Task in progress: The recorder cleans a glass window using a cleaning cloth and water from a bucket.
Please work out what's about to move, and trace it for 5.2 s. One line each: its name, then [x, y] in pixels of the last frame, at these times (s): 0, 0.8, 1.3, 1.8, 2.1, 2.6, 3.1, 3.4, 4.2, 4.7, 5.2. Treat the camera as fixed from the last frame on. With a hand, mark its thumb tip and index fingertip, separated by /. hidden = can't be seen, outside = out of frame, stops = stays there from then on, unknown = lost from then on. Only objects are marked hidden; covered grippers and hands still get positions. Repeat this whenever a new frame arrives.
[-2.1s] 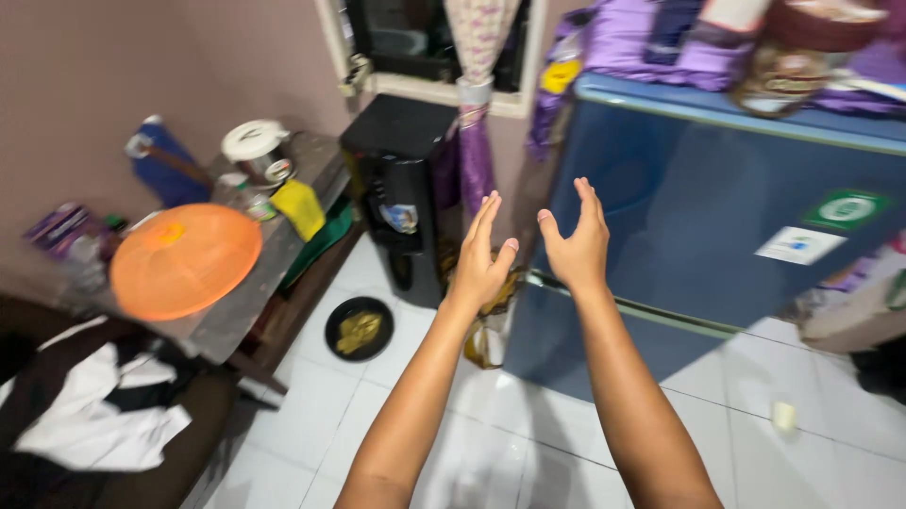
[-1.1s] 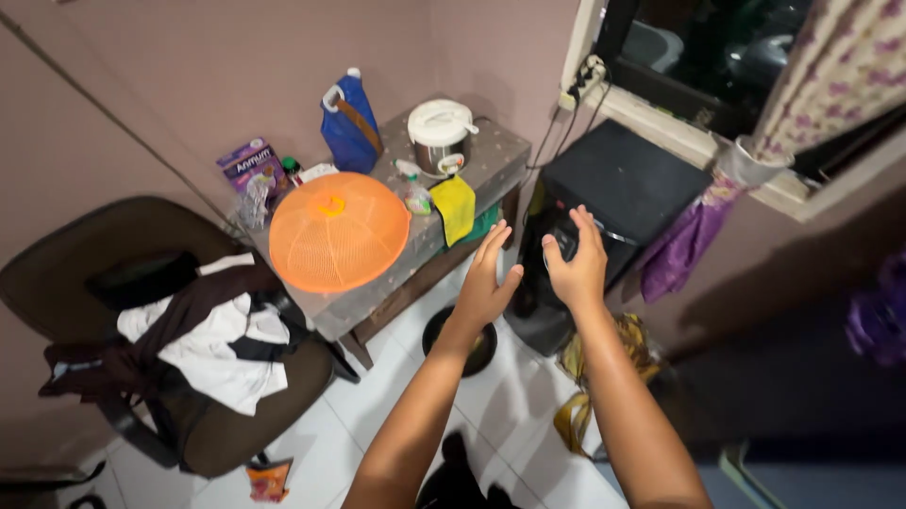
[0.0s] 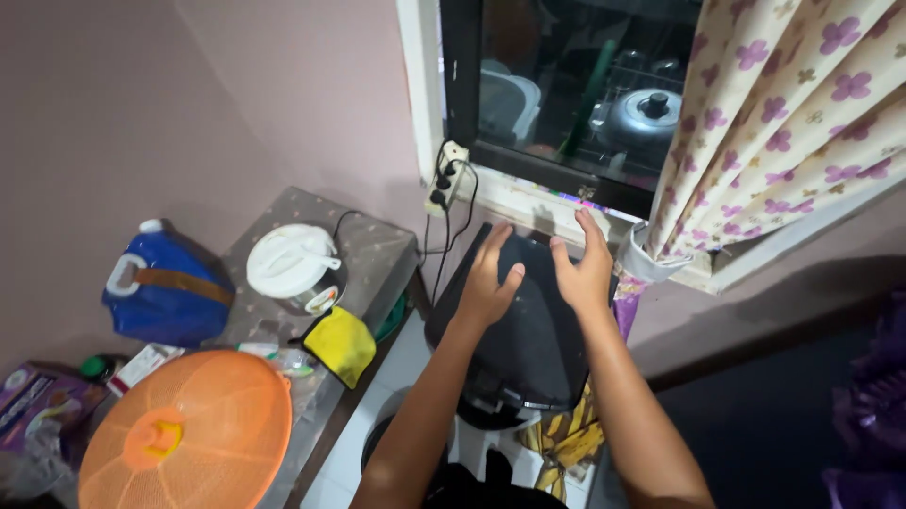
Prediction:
pink floral curtain: [757, 134] [757, 134] outside outside outside outside outside outside outside outside outside
left hand: [518, 269]/[506, 230] [535, 207]/[529, 169] [608, 211]/[613, 168] [707, 229]/[717, 182] [731, 239]/[739, 192] [742, 230]/[748, 181] [763, 241]/[770, 191] [775, 215]/[787, 161] [868, 109]/[899, 44] outside outside
right hand: [558, 240]/[579, 214] [575, 188]/[599, 167] [778, 173]/[827, 159] outside outside/[879, 169] outside outside outside outside outside outside

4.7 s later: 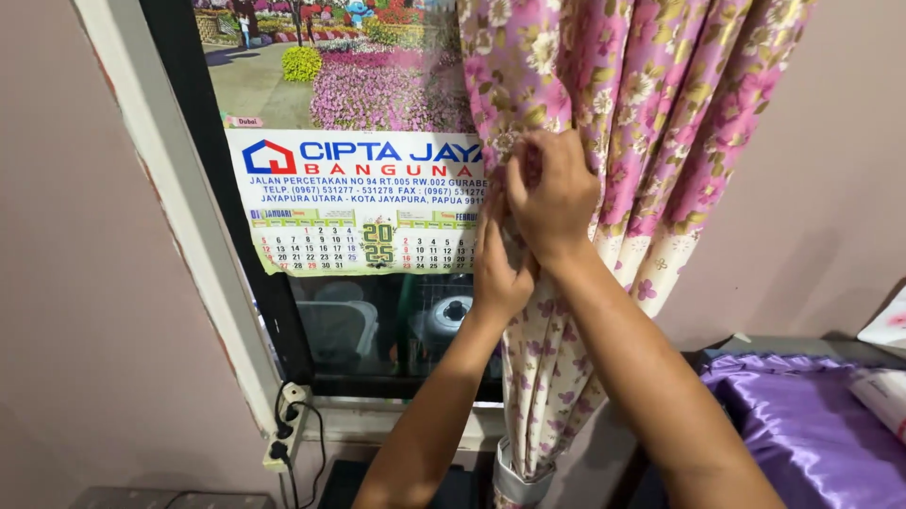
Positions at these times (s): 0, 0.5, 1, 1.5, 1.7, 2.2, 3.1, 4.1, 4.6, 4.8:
pink floral curtain: [609, 184] [643, 195] [748, 209] [767, 231] [702, 250] [598, 303] [598, 303] hidden hidden hidden
left hand: [533, 238]/[503, 190] [566, 275]/[545, 231] [651, 305]/[650, 296] [676, 318]/[676, 304] [596, 332]/[598, 312] [443, 455]/[420, 412] outside outside outside outside
right hand: [516, 153]/[530, 131] [522, 170]/[558, 114] [677, 214]/[699, 168] [710, 229]/[721, 188] [623, 259]/[643, 228] [484, 388]/[497, 363] outside outside outside outside

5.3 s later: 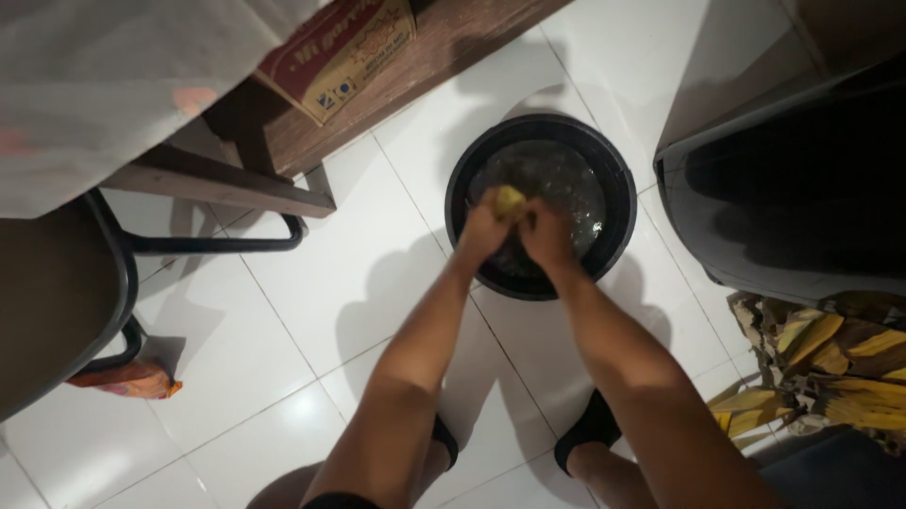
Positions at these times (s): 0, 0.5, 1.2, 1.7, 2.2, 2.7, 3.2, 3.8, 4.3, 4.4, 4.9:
pale yellow cleaning cloth: [510, 202] [531, 212] [538, 177] [523, 180] [519, 189] [518, 200] [512, 224] [517, 191] stops
left hand: [513, 206]/[507, 185] [517, 210]/[513, 186] [532, 217]/[527, 172] [533, 188]/[521, 154] [490, 178]/[501, 197] [509, 176]/[522, 177] [529, 235]/[529, 210] [530, 196]/[524, 173] [525, 194]/[511, 173] stops
right hand: [518, 223]/[524, 208] [526, 191]/[529, 171] [537, 169]/[537, 153] [568, 171]/[596, 130] [520, 202]/[516, 186] [532, 193]/[521, 168] [507, 185]/[516, 192] [518, 172]/[523, 167] [520, 165]/[523, 171] [523, 164]/[522, 172] [529, 172]/[530, 180]

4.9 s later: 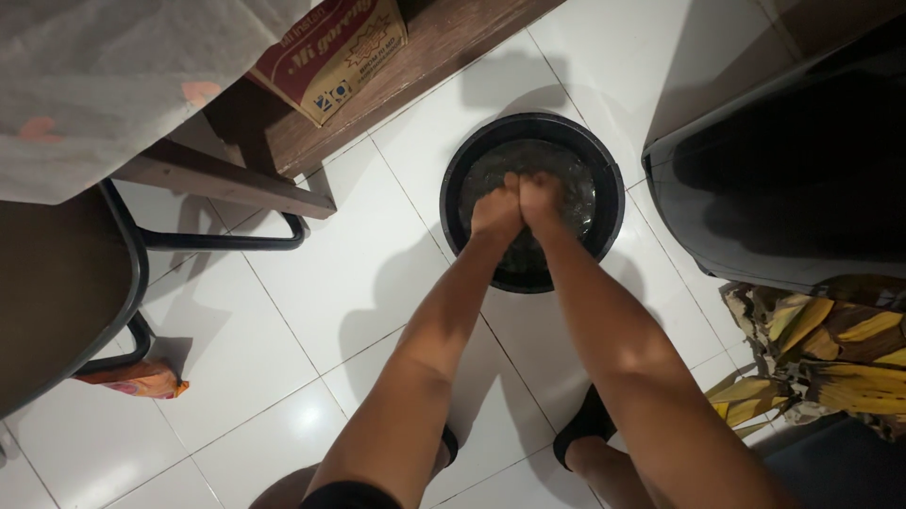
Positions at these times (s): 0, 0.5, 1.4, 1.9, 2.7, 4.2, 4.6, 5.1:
pale yellow cleaning cloth: [518, 202] [567, 217] hidden hidden hidden hidden hidden hidden
left hand: [520, 202]/[510, 185] [554, 226]/[558, 188] unknown
right hand: [524, 182]/[525, 190] [568, 191]/[583, 189] unknown

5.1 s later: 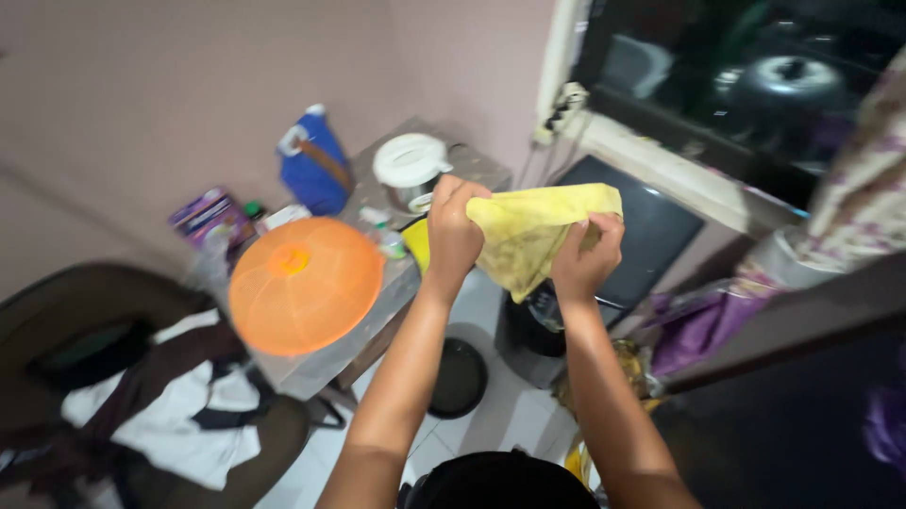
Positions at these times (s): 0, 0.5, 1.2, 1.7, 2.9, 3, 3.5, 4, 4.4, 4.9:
pale yellow cleaning cloth: [535, 232] [711, 175] [818, 48] [788, 59] [727, 17] [734, 10] [771, 11] [733, 46] [639, 40] outside
left hand: [470, 205]/[483, 193] [671, 156]/[653, 157] [792, 48]/[790, 28] [764, 73]/[770, 40] [733, 43]/[721, 17] [736, 43]/[722, 17] [764, 20]/outside [698, 73]/[693, 35] [625, 70]/[618, 43] outside
right hand: [584, 219]/[594, 215] [718, 180]/[750, 179] [802, 55]/[861, 34] [770, 89]/[810, 77] [752, 33]/[790, 6] [754, 28]/outside [814, 2]/outside [752, 44]/[790, 15] [657, 44]/[684, 12] outside

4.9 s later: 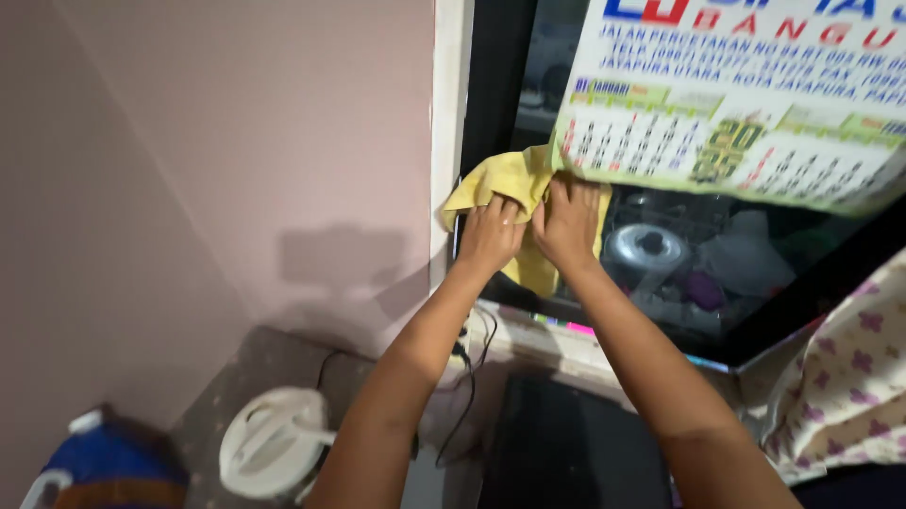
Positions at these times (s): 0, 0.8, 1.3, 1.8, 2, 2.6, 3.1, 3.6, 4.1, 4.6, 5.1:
pale yellow cleaning cloth: [521, 205] [520, 248] [537, 210] [584, 243] [615, 244] [624, 266] [633, 267] [708, 256] [693, 308] [681, 316] [634, 322]
left hand: [523, 218]/[519, 194] [514, 269]/[516, 255] [550, 224]/[548, 222] [577, 267]/[576, 258] [616, 231]/[610, 226] [629, 292]/[626, 279] [634, 288]/[633, 282] [710, 269]/[715, 257] [681, 330]/[680, 323] [680, 338]/[674, 337] [618, 332]/[622, 326]
right hand: [538, 202]/[552, 172] [533, 267]/[530, 244] [562, 208]/[563, 186] [603, 249]/[601, 230] [639, 214]/[637, 191] [643, 280]/[648, 264] [645, 290]/[659, 273] [720, 246]/[756, 221] [701, 313]/[725, 296] [687, 339]/[705, 324] [627, 325]/[639, 322]

